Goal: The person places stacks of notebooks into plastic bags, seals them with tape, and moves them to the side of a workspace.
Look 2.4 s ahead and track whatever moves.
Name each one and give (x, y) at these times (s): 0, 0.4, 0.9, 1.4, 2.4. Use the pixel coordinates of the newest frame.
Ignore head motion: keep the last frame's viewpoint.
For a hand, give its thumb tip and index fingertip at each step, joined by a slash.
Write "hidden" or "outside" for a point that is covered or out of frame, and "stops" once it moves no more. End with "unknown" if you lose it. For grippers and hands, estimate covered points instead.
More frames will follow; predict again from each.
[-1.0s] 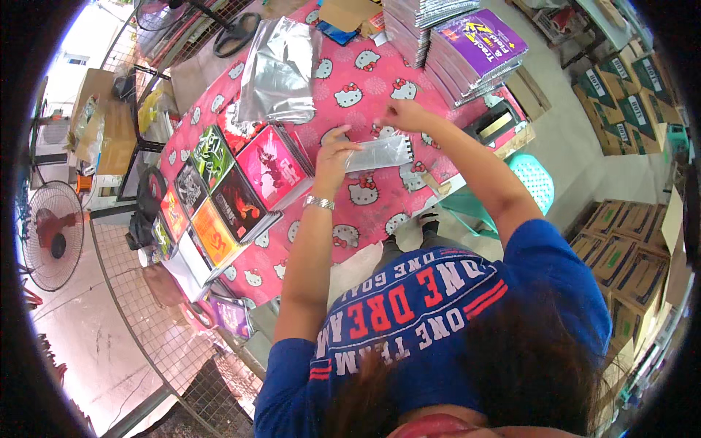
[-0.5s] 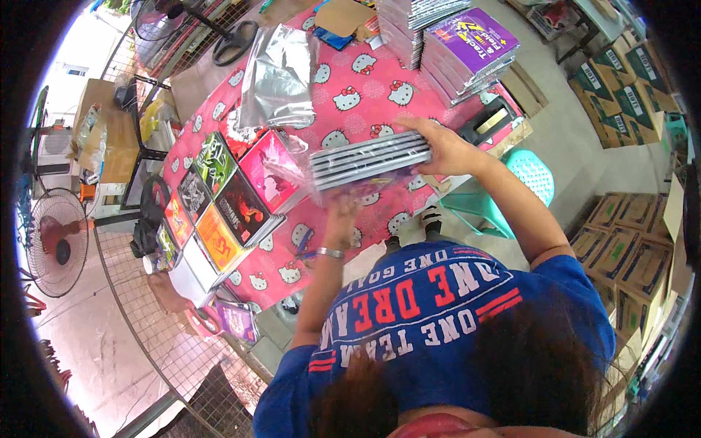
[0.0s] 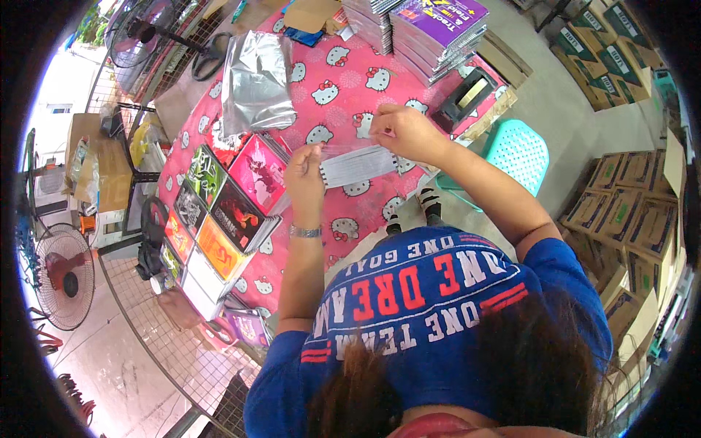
left hand: (320, 153)/(318, 145) (307, 186)/(320, 171) (360, 185)/(353, 168) (395, 203)/(376, 166) (367, 194)/(362, 173)
right hand: (377, 139)/(372, 128) (398, 153)/(388, 155) (372, 207)/(358, 176) (454, 111)/(452, 114) (373, 156)/(381, 135)

